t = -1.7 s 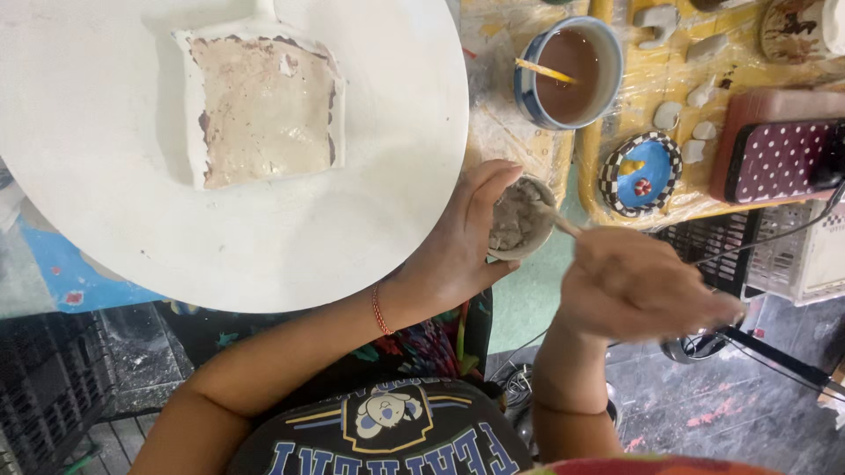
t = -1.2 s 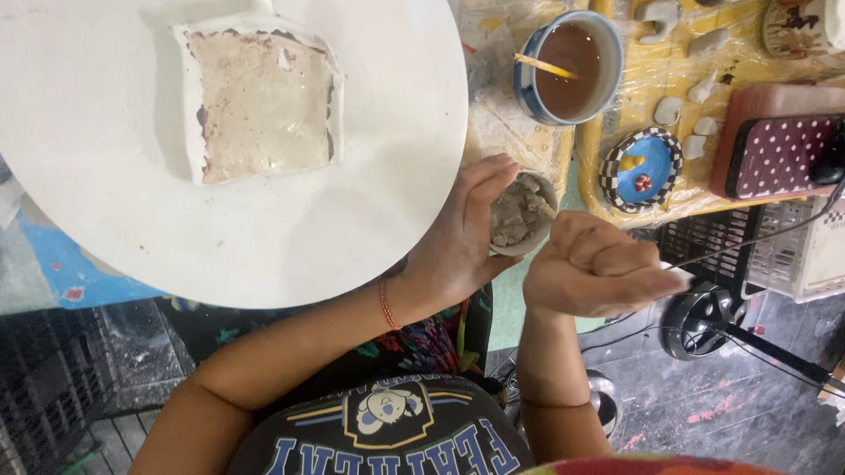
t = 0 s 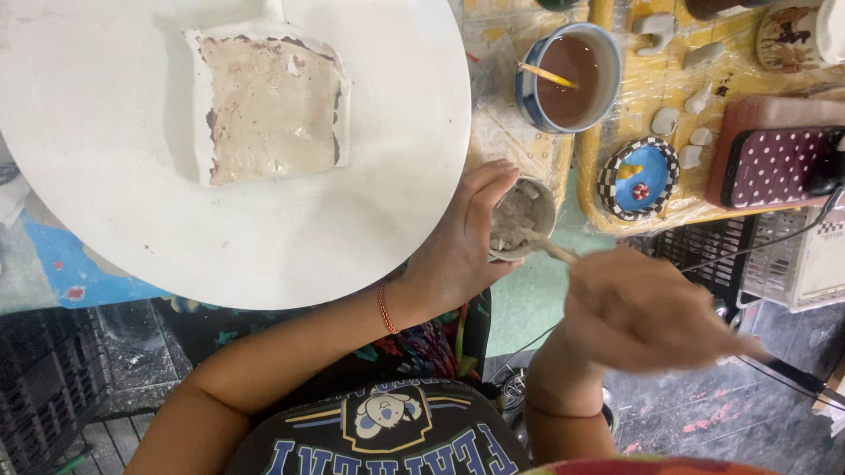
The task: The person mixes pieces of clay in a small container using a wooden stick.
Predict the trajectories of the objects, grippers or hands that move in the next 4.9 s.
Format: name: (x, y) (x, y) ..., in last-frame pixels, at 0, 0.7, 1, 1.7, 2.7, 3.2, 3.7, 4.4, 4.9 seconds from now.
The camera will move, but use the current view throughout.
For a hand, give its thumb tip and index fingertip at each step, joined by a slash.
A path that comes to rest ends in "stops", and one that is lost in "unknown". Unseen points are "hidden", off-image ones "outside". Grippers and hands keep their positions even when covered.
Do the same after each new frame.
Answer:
wooden stick: (554, 249) (545, 236) (542, 239) (530, 230) (520, 229) (545, 241) (531, 223) (550, 228) (537, 220)
left hand: (521, 264)/(514, 172) (522, 263)/(515, 172) (525, 258)/(513, 169) (522, 262)/(518, 169) (525, 262)/(517, 169) (524, 258)/(515, 167) (523, 263)/(523, 167) (529, 248)/(509, 170) (527, 250)/(502, 170)
right hand: (737, 339)/(639, 332) (712, 320)/(631, 313) (691, 336)/(613, 318) (672, 317)/(595, 299) (638, 289)/(573, 288) (672, 313)/(620, 322) (636, 272)/(620, 286) (689, 291)/(621, 284) (654, 322)/(581, 303)

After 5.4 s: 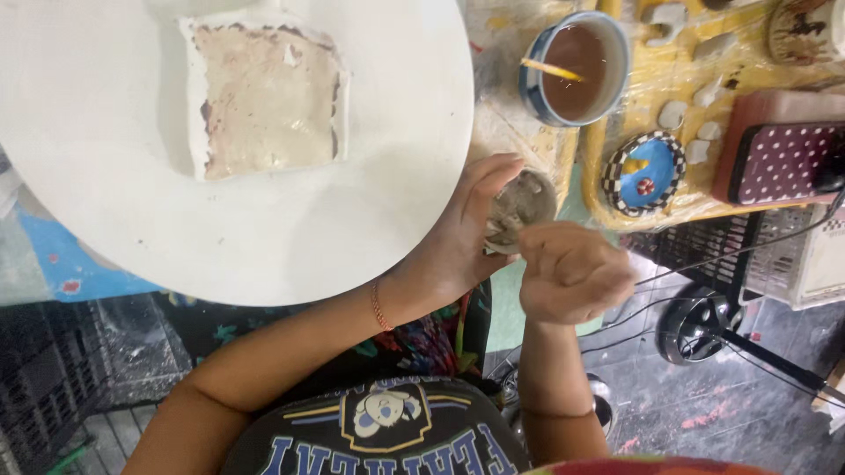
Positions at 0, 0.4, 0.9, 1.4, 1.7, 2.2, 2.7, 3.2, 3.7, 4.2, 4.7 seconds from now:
wooden stick: (515, 228) (508, 246) (575, 234) (562, 225) (551, 220) (543, 208) (531, 199) (546, 217) (539, 224) (507, 212) (533, 225)
left hand: (523, 257)/(520, 162) (520, 259)/(520, 159) (518, 257)/(521, 158) (517, 259)/(521, 158) (520, 257)/(522, 158) (518, 257)/(520, 158) (518, 255)/(516, 156) (512, 262)/(524, 160) (503, 260)/(524, 165) stops
right hand: (636, 292)/(577, 283) (698, 314)/(604, 325) (702, 328)/(783, 332) (727, 359)/(637, 309) (696, 340)/(610, 305) (676, 329)/(595, 287) (678, 266)/(601, 264) (687, 300)/(628, 303) (703, 322)/(622, 316) (608, 266)/(566, 283) (704, 315)/(622, 304)

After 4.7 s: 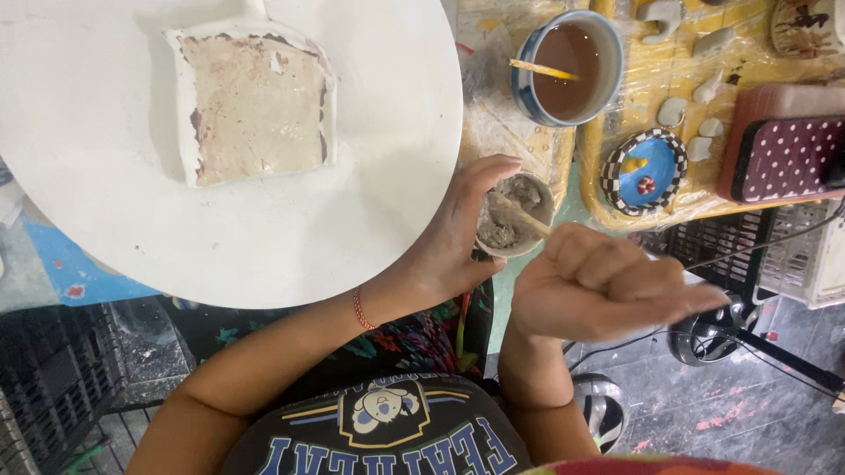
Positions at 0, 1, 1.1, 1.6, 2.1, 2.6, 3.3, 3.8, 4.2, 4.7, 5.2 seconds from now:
wooden stick: (531, 222) (518, 217) (518, 216) (520, 207) (524, 207) (517, 217) (539, 219) (509, 211) (517, 226) (495, 220) (499, 220)
right hand: (707, 308)/(622, 299) (666, 296)/(595, 289) (649, 292)/(592, 291) (658, 266)/(605, 277) (678, 229)/(627, 255) (665, 258)/(603, 274) (704, 276)/(621, 293) (621, 253)/(575, 279) (674, 310)/(589, 311) (604, 290)/(545, 293) (611, 250)/(551, 273)

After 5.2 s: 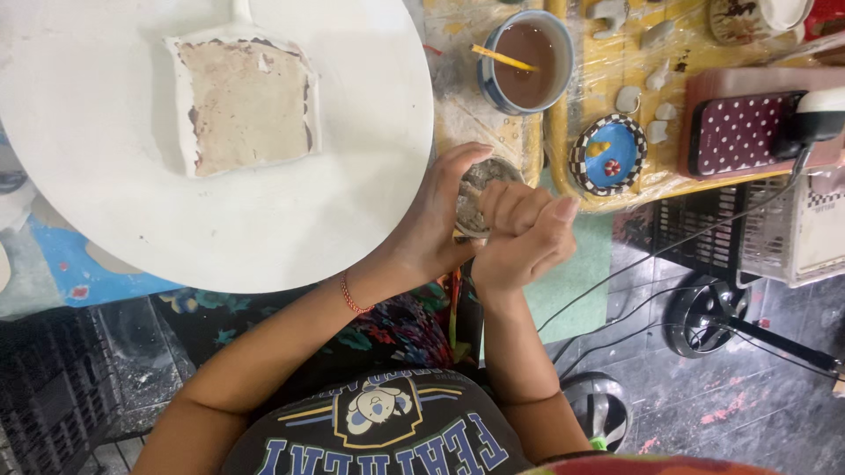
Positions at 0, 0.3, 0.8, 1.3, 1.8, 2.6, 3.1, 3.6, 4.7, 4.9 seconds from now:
wooden stick: (477, 193) (491, 202) (516, 202) (529, 191) (522, 169) (513, 185) (492, 207) (535, 206) (485, 200) (499, 205)
left hand: (485, 243)/(484, 150) (483, 244)/(486, 155) (508, 222)/(474, 146) (497, 233)/(473, 158) (499, 229)/(476, 157) (496, 234)/(479, 156) (502, 228)/(473, 152) (500, 236)/(478, 157) stops
right hand: (575, 207)/(529, 239) (614, 211)/(566, 245) (573, 280)/(525, 281) (642, 224)/(587, 254) (648, 145)/(607, 193) (621, 103)/(602, 149) (491, 279)/(516, 287) (690, 245)/(625, 274) (607, 228)/(552, 260) (649, 242)/(575, 264)

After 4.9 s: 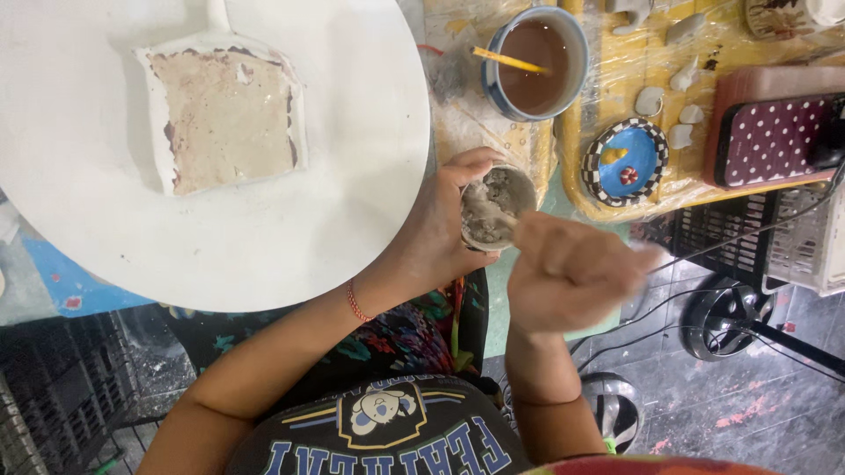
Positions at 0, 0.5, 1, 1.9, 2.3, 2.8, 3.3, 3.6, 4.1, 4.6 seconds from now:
wooden stick: (506, 222) (509, 231) (492, 217) (514, 218) (525, 224) (554, 233) (561, 241) (575, 245) (623, 253) (567, 228)
left hand: (502, 250)/(485, 168) (503, 247)/(488, 173) (502, 249)/(485, 172) (506, 248)/(497, 155) (505, 249)/(495, 155) (503, 251)/(497, 155) (502, 254)/(497, 160) (501, 251)/(497, 159) (498, 252)/(494, 156) (499, 251)/(492, 153)
right hand: (665, 272)/(584, 286) (670, 289)/(584, 295) (622, 257)/(553, 274) (643, 243)/(589, 258) (647, 247)/(595, 263) (681, 267)/(626, 278) (702, 283)/(640, 295) (725, 284)/(655, 302) (770, 317)/(701, 321) (656, 239)/(595, 228)

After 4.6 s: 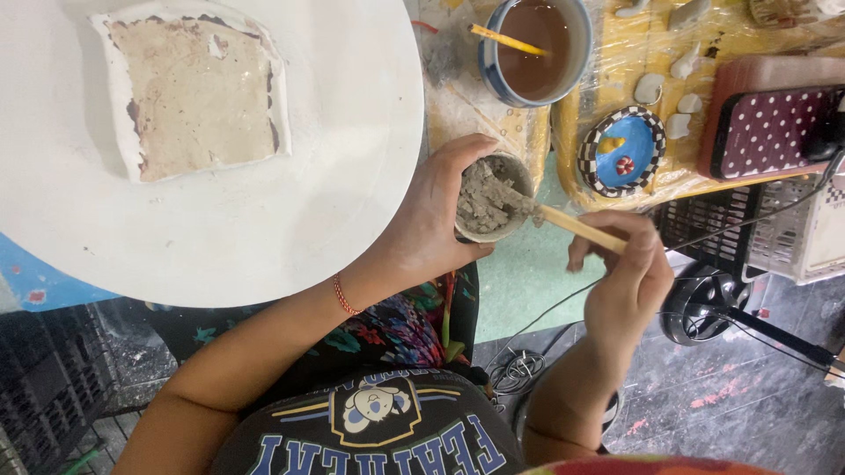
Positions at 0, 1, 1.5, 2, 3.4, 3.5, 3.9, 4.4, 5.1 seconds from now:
small cup of grey clay: (494, 197) (496, 196) (498, 195) (498, 194) (498, 211) (499, 208) (504, 212) (520, 226) (517, 217)
wooden stick: (568, 223) (522, 213) (526, 214) (548, 229) (549, 247) (548, 240) (555, 236) (539, 248) (543, 238)
left hand: (496, 245)/(493, 143) (499, 242)/(496, 143) (498, 241)/(497, 144) (497, 241)/(499, 144) (500, 244)/(502, 166) (502, 240)/(501, 167) (511, 236)/(509, 175) (516, 253)/(532, 187) (512, 247)/(531, 177)
right hand: (660, 237)/(596, 224) (547, 238)/(543, 225) (551, 233)/(548, 228) (566, 250)/(567, 247) (574, 271)/(577, 265) (575, 267)/(578, 260) (573, 264)/(584, 255) (558, 275)/(565, 269) (552, 268)/(553, 256)

